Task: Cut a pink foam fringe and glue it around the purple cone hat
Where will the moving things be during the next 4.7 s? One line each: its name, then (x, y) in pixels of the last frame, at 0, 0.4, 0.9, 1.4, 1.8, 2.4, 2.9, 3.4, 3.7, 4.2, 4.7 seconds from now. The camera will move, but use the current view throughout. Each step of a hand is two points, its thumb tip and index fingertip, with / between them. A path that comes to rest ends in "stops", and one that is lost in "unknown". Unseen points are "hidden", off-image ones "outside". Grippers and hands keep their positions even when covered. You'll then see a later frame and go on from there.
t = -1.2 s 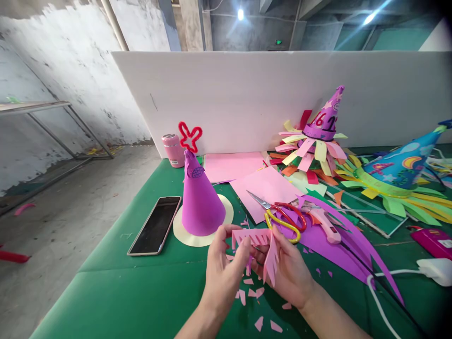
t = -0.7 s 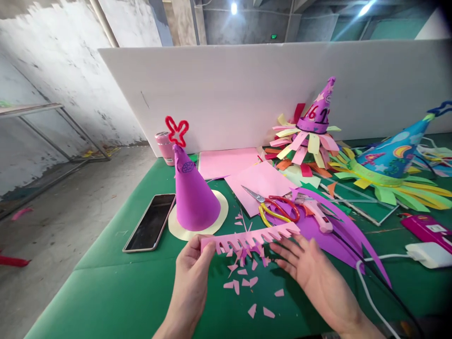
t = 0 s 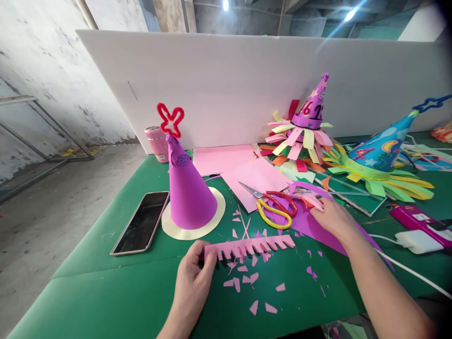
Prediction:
pink foam fringe strip: (250, 246) (250, 242) (254, 241) (252, 246) (254, 246) (240, 253) (220, 254) (243, 251) (241, 252) (239, 257) (238, 258)
pink hot glue gun: (311, 201) (331, 197) (351, 174) (298, 191) (295, 213) (290, 240) (264, 254) (273, 236) (261, 237) (246, 241) (243, 243)
left hand: (216, 246)/(213, 262) (216, 245)/(214, 260) (217, 241)/(214, 250) (210, 264)/(217, 246) (213, 250)/(219, 256) (211, 249)/(215, 258) (209, 248)/(217, 253) (210, 255)/(216, 256) (214, 283)/(222, 263) (232, 302)/(232, 272) (230, 302)/(232, 273)
right hand: (313, 208)/(314, 204) (344, 208)/(343, 198) (341, 187)/(340, 181) (296, 205)/(297, 207) (296, 230)/(297, 228) (291, 257)/(281, 244) (266, 272)/(257, 256) (273, 257)/(266, 242) (262, 249)/(256, 226) (249, 252)/(241, 237) (246, 253)/(239, 245)

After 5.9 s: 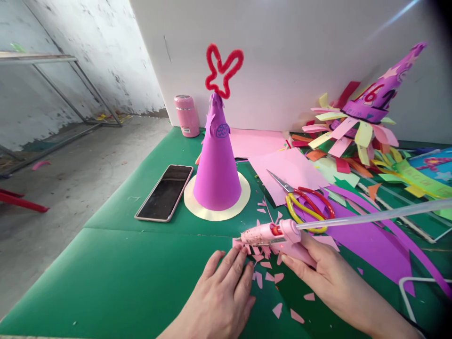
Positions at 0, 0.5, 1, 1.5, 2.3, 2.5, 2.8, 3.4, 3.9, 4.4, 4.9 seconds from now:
pink foam fringe strip: (265, 250) (267, 250) (270, 249) (272, 250) (273, 248) (274, 247) (273, 244) (280, 243) stops
pink hot glue gun: (280, 236) (288, 237) (297, 237) (287, 237) (304, 237) (309, 237) (317, 237) (332, 238) (342, 239) (351, 239) (360, 240)
left hand: (253, 296)/(255, 267) (258, 298)/(256, 269) (258, 293)/(258, 261) (258, 293)/(259, 262) (252, 289)/(257, 261) (252, 289)/(257, 261) (249, 290)/(256, 261) (248, 287)/(257, 260) (247, 285)/(255, 260) (248, 284)/(253, 260) (252, 289)/(252, 259)
right hand: (284, 250)/(271, 234) (293, 251)/(282, 235) (302, 252)/(289, 231) (291, 251)/(279, 228) (310, 251)/(295, 233) (315, 251)/(300, 232) (323, 251)/(308, 228) (338, 252)/(322, 237) (349, 255)/(333, 245) (358, 256)/(342, 244) (367, 256)/(348, 240)

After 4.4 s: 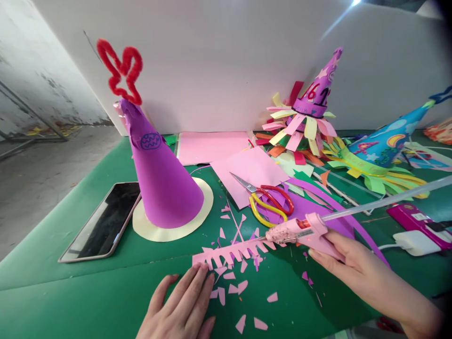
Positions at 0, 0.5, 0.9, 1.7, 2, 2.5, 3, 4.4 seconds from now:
pink foam fringe strip: (243, 249) (243, 248) (243, 248) (243, 248) (243, 248) (243, 247) (244, 247) (237, 229)
pink hot glue gun: (305, 233) (312, 231) (319, 230) (331, 229) (335, 229) (336, 230) (366, 208) (330, 211)
left hand: (209, 309)/(215, 279) (213, 314)/(214, 278) (214, 319)/(213, 280) stops
right hand: (310, 249)/(300, 238) (317, 247)/(305, 233) (324, 247)/(312, 234) (338, 246)/(326, 245) (341, 245)/(326, 234) (342, 247)/(326, 235) (360, 219)/(358, 214) (295, 213)/(302, 232)

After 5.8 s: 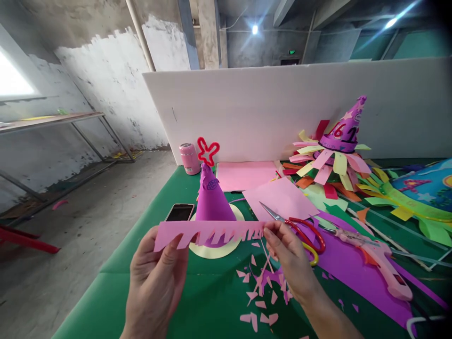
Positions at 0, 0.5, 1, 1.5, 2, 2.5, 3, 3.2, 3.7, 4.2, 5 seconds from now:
pink foam fringe strip: (210, 232) (206, 228) (208, 223) (211, 222) (208, 206) (208, 207) (209, 206) (209, 207) (209, 206) (211, 207) (215, 211)
left hand: (178, 234)/(171, 229) (167, 226)/(160, 225) (168, 228)/(167, 224) (176, 231)/(175, 225) (179, 215)/(179, 212) (180, 211)/(182, 206) (186, 207)/(188, 205) (187, 205)/(190, 204) (190, 204)/(193, 203) (194, 198)/(195, 202) (202, 200)/(203, 200)
right hand: (266, 228)/(265, 233) (263, 229)/(261, 240) (261, 217)/(260, 224) (262, 212)/(263, 219) (251, 197)/(255, 204) (247, 194)/(250, 200) (240, 190)/(242, 196) (236, 189)/(238, 196) (229, 187)/(232, 196) (226, 187)/(229, 195) (222, 189)/(225, 195)

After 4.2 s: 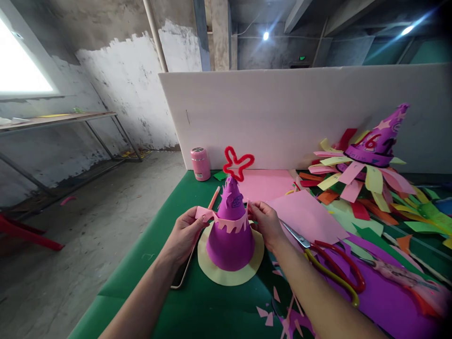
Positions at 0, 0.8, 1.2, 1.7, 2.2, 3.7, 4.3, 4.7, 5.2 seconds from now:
pink foam fringe strip: (230, 225) (234, 231) (236, 239) (240, 250) (247, 260) (249, 263) (251, 264) stops
purple cone hat with red pipe-cleaner topper: (230, 233) (234, 235) (235, 245) (239, 257) (247, 272) (243, 276) (245, 277) (247, 277) (249, 277)
left hand: (211, 215)/(212, 219) (221, 218)/(222, 217) (222, 225)/(221, 226) (226, 231)/(227, 227) (231, 243)/(232, 238) (236, 244)/(234, 245) (241, 245)/(241, 233) (243, 245)/(247, 242) (242, 245)/(249, 241)
right hand: (247, 202)/(249, 211) (242, 203)/(244, 210) (246, 204)/(247, 206) (265, 212)/(255, 206) (258, 271)/(267, 213) (271, 263)/(254, 221) (273, 264)/(255, 223) (276, 265)/(255, 224) (274, 261)/(258, 222)

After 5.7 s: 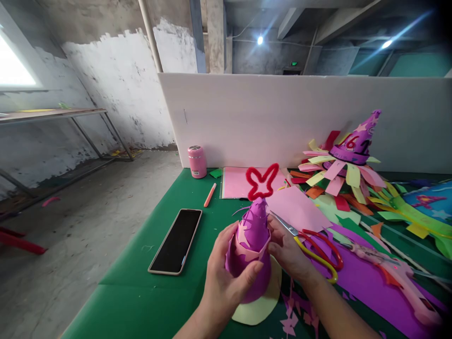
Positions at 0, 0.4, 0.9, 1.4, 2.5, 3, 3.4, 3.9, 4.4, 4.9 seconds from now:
pink foam fringe strip: (249, 255) (253, 257) (255, 261) (255, 261) (250, 239) (250, 248) (245, 262) (251, 265) (251, 261) (247, 256)
purple cone hat with red pipe-cleaner topper: (251, 257) (254, 258) (256, 262) (256, 262) (250, 248) (251, 254) (247, 263) (251, 269) (252, 263) (250, 259)
left hand: (257, 261)/(242, 226) (260, 258)/(238, 227) (265, 260)/(247, 230) (267, 261)/(247, 226) (253, 267)/(225, 233) (255, 272)/(233, 243) (247, 276)/(225, 247) (229, 269)/(238, 263) (232, 265)/(245, 259) (248, 265)/(231, 218)
right hand: (269, 246)/(257, 214) (272, 235)/(261, 220) (274, 242)/(262, 222) (270, 239)/(260, 223) (270, 241)/(263, 222) (268, 238)/(255, 225) (267, 220)/(259, 227) (262, 278)/(264, 275) (260, 268)/(253, 260) (259, 260)/(267, 238)

